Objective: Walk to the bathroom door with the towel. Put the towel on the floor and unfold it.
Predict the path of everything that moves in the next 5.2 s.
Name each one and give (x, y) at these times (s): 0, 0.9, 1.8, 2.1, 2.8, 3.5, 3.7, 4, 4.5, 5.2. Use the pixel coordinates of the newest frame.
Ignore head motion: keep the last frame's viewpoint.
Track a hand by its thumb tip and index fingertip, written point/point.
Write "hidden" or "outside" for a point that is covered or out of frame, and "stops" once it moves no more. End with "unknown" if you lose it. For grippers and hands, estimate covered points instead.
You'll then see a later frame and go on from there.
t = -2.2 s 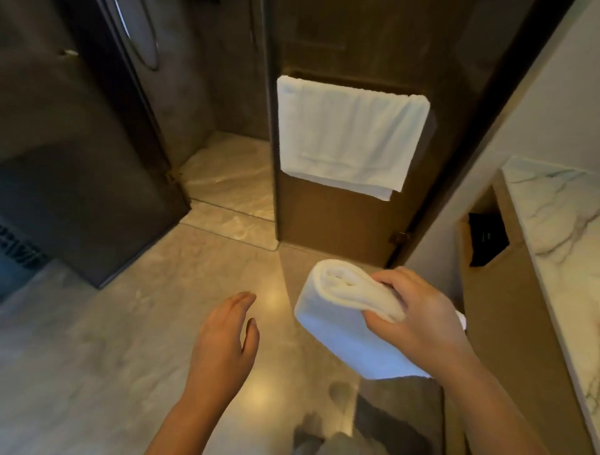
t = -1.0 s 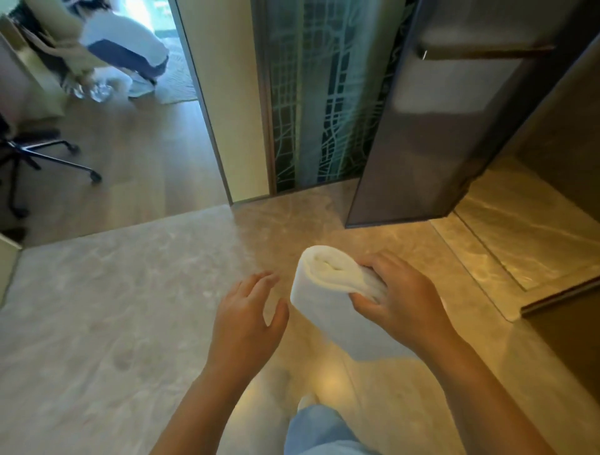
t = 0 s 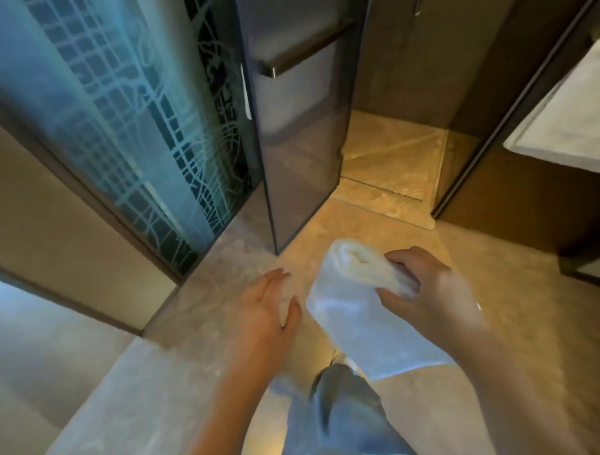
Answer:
white bath mat towel: (375, 314) (420, 169) (408, 144) (403, 178) (396, 203) (380, 231) (380, 233) (380, 234) (385, 238) (397, 244)
left hand: (291, 299)/(286, 272) (374, 150)/(372, 143) (393, 123)/(391, 123) (395, 172)/(392, 164) (385, 205)/(388, 194) (367, 241)/(369, 234) (367, 242)/(367, 236) (367, 240)/(368, 234) (373, 244)/(374, 236) (383, 247)/(386, 242)
right hand: (381, 293)/(382, 263) (421, 158)/(422, 145) (408, 142)/(409, 135) (401, 177)/(403, 170) (395, 207)/(396, 200) (379, 243)/(382, 237) (388, 247)/(393, 244) (386, 247)/(392, 246) (391, 251)/(397, 248) (404, 246)/(408, 240)

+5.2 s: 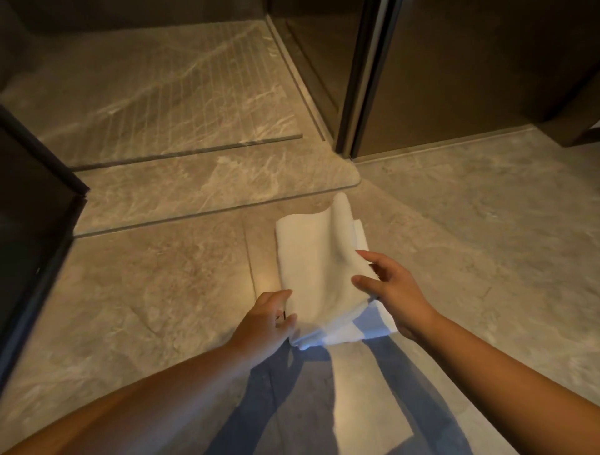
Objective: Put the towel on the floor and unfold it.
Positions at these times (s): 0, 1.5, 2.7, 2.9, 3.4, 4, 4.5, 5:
white bath mat towel: (326, 280) (278, 287) (308, 281) (331, 276) (342, 271) (338, 277) (319, 277) (263, 290)
left hand: (293, 311)/(291, 288) (248, 321)/(249, 304) (237, 311)/(227, 293) (266, 306)/(255, 285) (291, 271)/(285, 259) (261, 263)/(257, 259) (179, 260)/(182, 235) outside/(9, 317)
right hand: (352, 278)/(352, 253) (377, 327)/(385, 322) (402, 298)/(406, 284) (427, 294)/(431, 284) (400, 254)/(405, 240) (270, 290)/(263, 278) (280, 284)/(279, 272) (260, 294)/(261, 281)

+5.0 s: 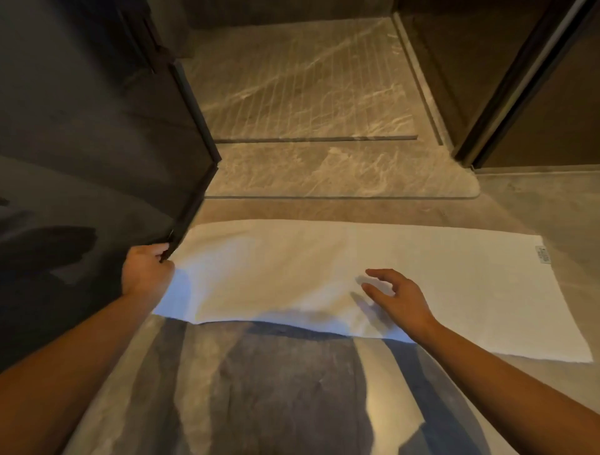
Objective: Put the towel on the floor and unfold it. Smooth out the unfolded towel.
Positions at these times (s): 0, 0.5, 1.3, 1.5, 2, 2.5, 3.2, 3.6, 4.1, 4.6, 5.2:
white bath mat towel: (361, 281) (356, 278) (342, 262) (341, 256) (334, 247) (334, 245) (341, 246) stops
left hand: (161, 263)/(168, 248) (309, 301)/(298, 264) (299, 299)/(287, 248) (296, 291)/(285, 244) (294, 281)/(285, 235) (324, 289)/(312, 236) (329, 294)/(309, 231) stops
right hand: (363, 284)/(364, 271) (405, 322)/(419, 284) (396, 304)/(407, 262) (393, 297)/(404, 256) (391, 289)/(403, 249) (390, 281)/(402, 248) (376, 211)/(379, 195) (380, 215)/(378, 196) (380, 213)/(375, 200) (377, 206)/(374, 197) (388, 213)/(381, 199)

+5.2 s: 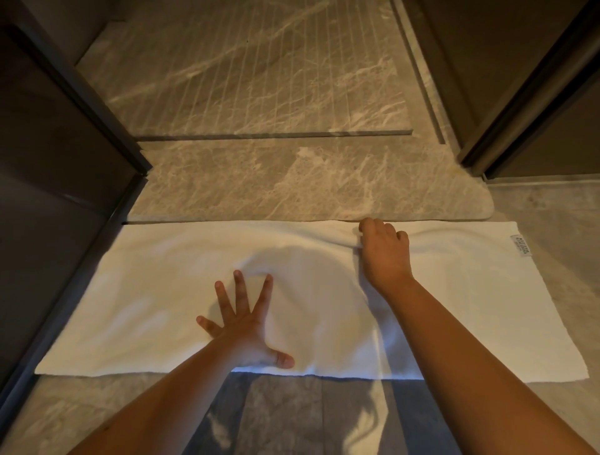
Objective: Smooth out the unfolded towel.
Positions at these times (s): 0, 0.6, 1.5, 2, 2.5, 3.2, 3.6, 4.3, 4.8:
white bath mat towel: (317, 296) (316, 295) (310, 304) (311, 328) (311, 359) (294, 397) (285, 401) (294, 400) (318, 421)
left hand: (294, 367)/(266, 275) (295, 361)/(267, 274) (255, 327)/(262, 310) (257, 384)/(256, 390) outside outside outside/(417, 447) outside outside/(342, 409)
right hand: (374, 246)/(366, 225) (358, 296)/(361, 296) (349, 360)/(347, 360) outside/(381, 430) outside outside outside outside outside/(424, 433)

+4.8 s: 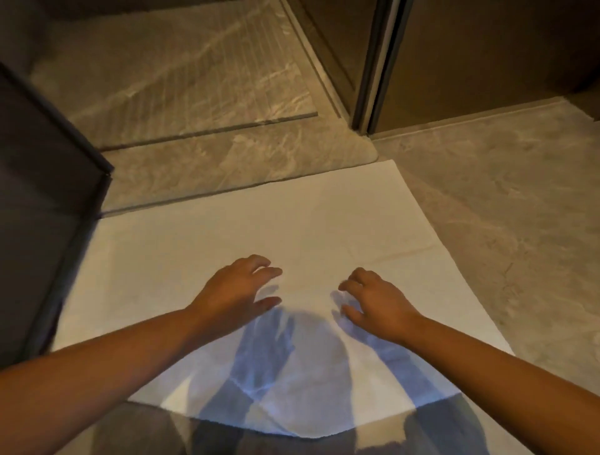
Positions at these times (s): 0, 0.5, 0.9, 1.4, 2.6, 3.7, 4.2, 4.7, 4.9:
white bath mat towel: (272, 293) (272, 293) (262, 294) (252, 292) (233, 314) (261, 299) (254, 300) stops
left hand: (277, 296)/(279, 268) (136, 330)/(134, 308) (120, 344)/(112, 321) (98, 351)/(97, 329) (64, 405)/(70, 397) (205, 350)/(190, 300) (188, 352)/(173, 300) (182, 353)/(165, 301) (182, 348)/(165, 301)
right hand: (340, 300)/(336, 279) (187, 304)/(181, 283) (182, 339)/(185, 320) (178, 347)/(179, 332) (156, 389)/(148, 376) (329, 327)/(329, 274) (314, 329)/(312, 277) (309, 330)/(306, 280) (315, 316)/(310, 272)

